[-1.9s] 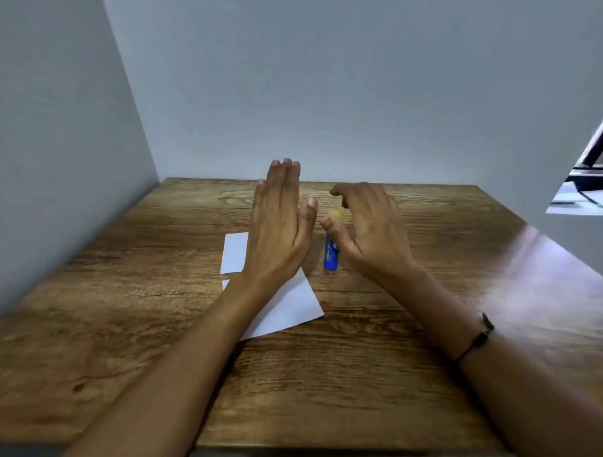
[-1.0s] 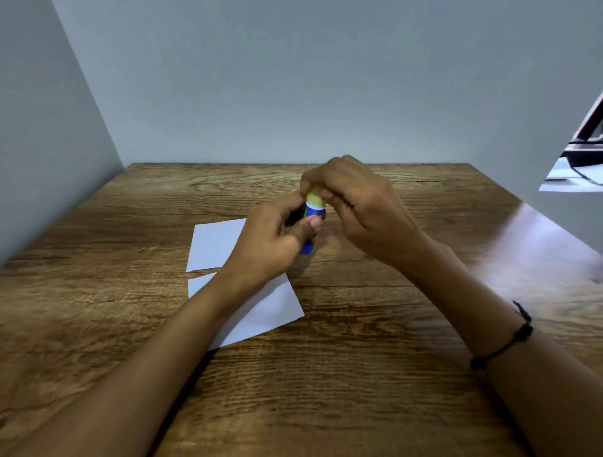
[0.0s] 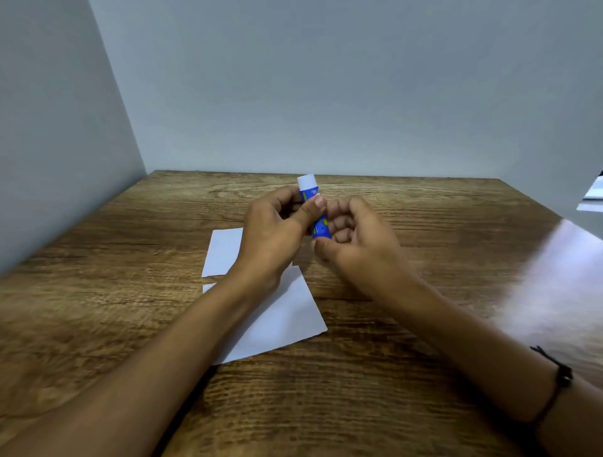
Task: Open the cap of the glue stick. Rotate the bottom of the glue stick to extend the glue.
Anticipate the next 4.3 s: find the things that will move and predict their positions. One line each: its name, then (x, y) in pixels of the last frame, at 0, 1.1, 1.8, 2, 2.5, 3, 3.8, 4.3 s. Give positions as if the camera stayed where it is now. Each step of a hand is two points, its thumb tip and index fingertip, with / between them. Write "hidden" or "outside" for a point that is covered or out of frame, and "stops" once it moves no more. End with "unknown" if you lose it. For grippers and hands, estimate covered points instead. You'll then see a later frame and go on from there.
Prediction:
left hand: (324, 196)/(327, 201) (317, 192)/(318, 204) (316, 189)/(317, 203) (317, 191)/(318, 204) (318, 195)/(317, 211) stops
right hand: (308, 240)/(319, 215) (304, 242)/(299, 232) (304, 235)/(298, 234) (297, 244)/(293, 232) (299, 244)/(297, 238) (305, 242)/(295, 240) (302, 248)/(293, 235) (309, 247)/(291, 237)

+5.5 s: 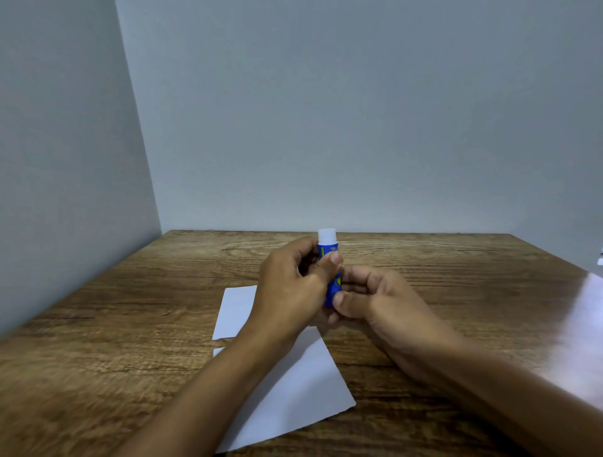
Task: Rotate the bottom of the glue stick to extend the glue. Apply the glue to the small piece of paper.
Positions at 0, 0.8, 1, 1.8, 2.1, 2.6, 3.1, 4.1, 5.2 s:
blue glue stick: (331, 266) (329, 264) (330, 258) (328, 258) (325, 255) (324, 259) (376, 241) (304, 238) (299, 249)
small white paper: (236, 311) (236, 311) (236, 311) (236, 311) (236, 311) (236, 311) (236, 311) (299, 294) (304, 301)
left hand: (338, 251)/(340, 261) (338, 248)/(342, 255) (338, 247)/(340, 259) (334, 244)/(333, 258) (332, 243)/(328, 258) (332, 253)/(339, 269) (317, 266)/(326, 286) (308, 297)/(284, 299) (293, 295)/(284, 304)
right hand: (327, 300)/(312, 286) (328, 295)/(310, 279) (319, 300)/(307, 282) (322, 300)/(309, 279) (318, 297)/(310, 278) (312, 291)/(318, 260) (380, 223)/(379, 238) (295, 251)/(300, 239) (286, 258)/(296, 243)

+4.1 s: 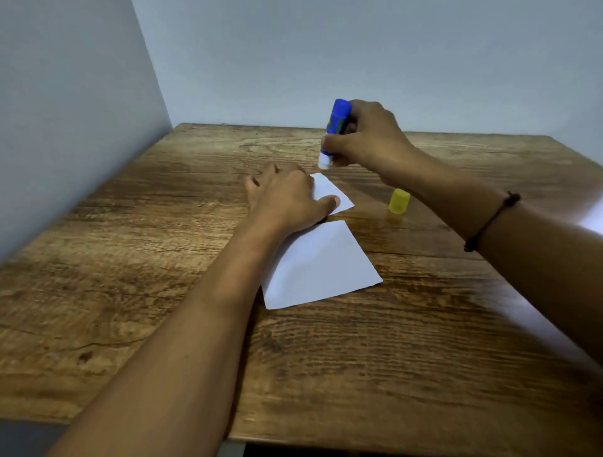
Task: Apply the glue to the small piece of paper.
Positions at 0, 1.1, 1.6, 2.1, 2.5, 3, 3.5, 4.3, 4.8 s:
blue glue stick: (334, 132) (326, 145) (343, 160) (358, 135) (356, 133) (328, 138) (327, 139) (328, 133) (330, 142)
small white paper: (327, 191) (331, 198) (328, 194) (323, 196) (334, 196) stops
left hand: (335, 195)/(309, 196) (320, 192)/(309, 200) (320, 190)/(306, 195) (294, 180)/(285, 191) (319, 195)/(323, 190) (334, 193)/(318, 201) (332, 194)/(318, 195) (328, 194)/(312, 205) (327, 195)/(312, 206)
right hand: (324, 146)/(330, 133) (313, 155)/(322, 138) (333, 172)/(343, 160) (345, 150)/(351, 134) (346, 146)/(352, 132) (318, 150)/(327, 133) (316, 151)/(325, 133) (320, 146)/(329, 130) (318, 154)/(328, 136)

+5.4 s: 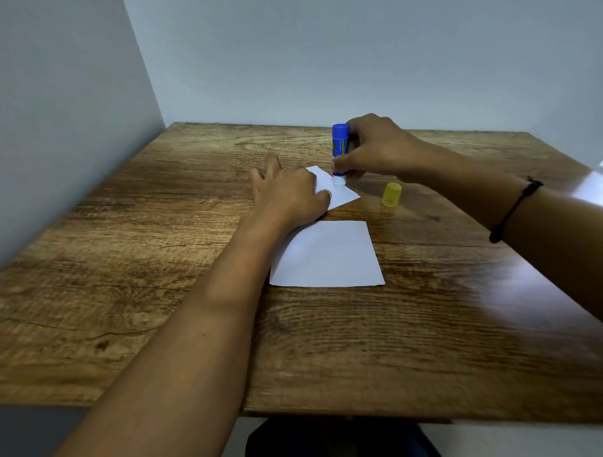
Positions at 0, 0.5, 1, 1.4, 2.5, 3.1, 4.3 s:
blue glue stick: (340, 153) (349, 149) (347, 125) (326, 134) (344, 149) (361, 149) (331, 138)
left hand: (322, 190)/(305, 201) (313, 185)/(298, 194) (322, 182)/(319, 184) (317, 185)/(321, 182) (314, 190)/(325, 186) (313, 184)/(313, 185) (323, 185)/(315, 198)
right hand: (332, 165)/(339, 152) (341, 161)/(346, 148) (338, 141)/(344, 125) (319, 148)/(326, 132) (335, 163)/(339, 149) (353, 161)/(358, 149) (321, 148)/(332, 134)

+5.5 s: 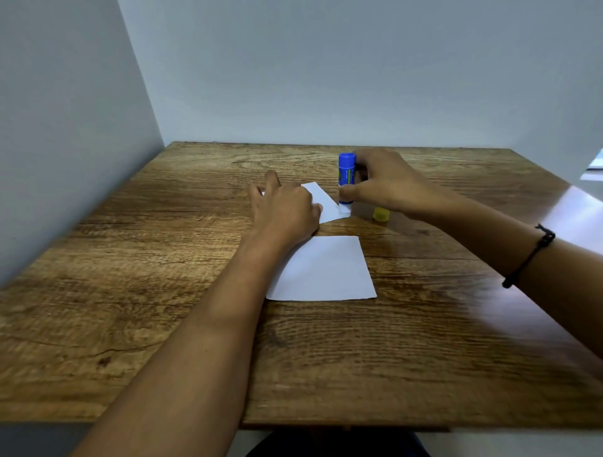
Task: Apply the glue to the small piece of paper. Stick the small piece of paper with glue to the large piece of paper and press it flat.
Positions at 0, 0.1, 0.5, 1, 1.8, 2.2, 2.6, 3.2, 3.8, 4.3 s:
blue glue stick: (346, 182) (348, 183) (354, 162) (356, 160) (376, 158) (386, 169) (377, 178) (376, 168) stops
left hand: (316, 200)/(302, 214) (319, 202)/(300, 216) (323, 202)/(299, 213) (312, 200)/(294, 207) (330, 209)/(308, 204) (332, 210)/(309, 205) (331, 211)/(309, 205) (330, 210)/(309, 207) (328, 216)/(306, 207) (328, 216)/(306, 211)
right hand: (336, 196)/(343, 185) (337, 196)/(343, 183) (340, 170)/(350, 147) (345, 166)/(360, 147) (373, 156)/(393, 154) (388, 180)/(377, 158) (368, 188)/(373, 169) (370, 189)/(382, 156) (328, 251)/(347, 237) (333, 256)/(347, 246)

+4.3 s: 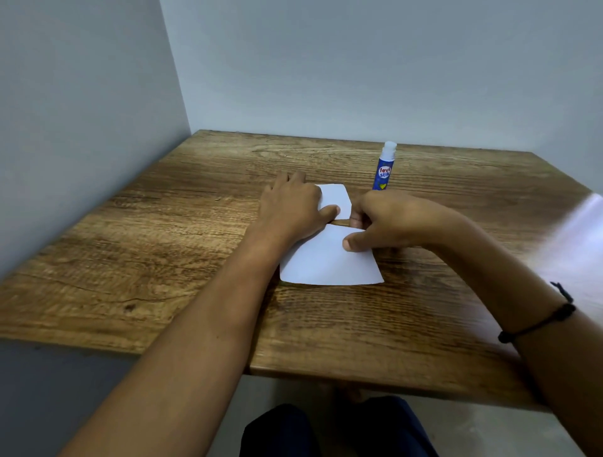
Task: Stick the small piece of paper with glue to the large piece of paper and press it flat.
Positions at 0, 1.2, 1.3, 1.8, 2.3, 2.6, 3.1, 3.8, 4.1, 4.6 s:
small white paper: (333, 200) (329, 237) (326, 264) (307, 281) stops
large white paper: (329, 255) (377, 197) (362, 207) (323, 220) (313, 234) (311, 236) (312, 236) (309, 244) stops
left hand: (336, 204)/(317, 199) (306, 228)/(301, 231) (306, 234)/(302, 235) (241, 238)/(252, 223) (255, 247)/(250, 239) (255, 244)/(250, 238) (255, 244)/(252, 236) (262, 237)/(272, 216) (273, 246)/(274, 228) (280, 263)/(273, 232)
right hand: (337, 240)/(352, 232) (401, 162)/(396, 164) (388, 171)/(386, 177) (345, 201)/(349, 200) (337, 208)/(342, 211) (333, 208)/(334, 214) (331, 208)/(333, 213) (331, 213)/(333, 220) (331, 212)/(336, 222) (331, 205)/(330, 209)

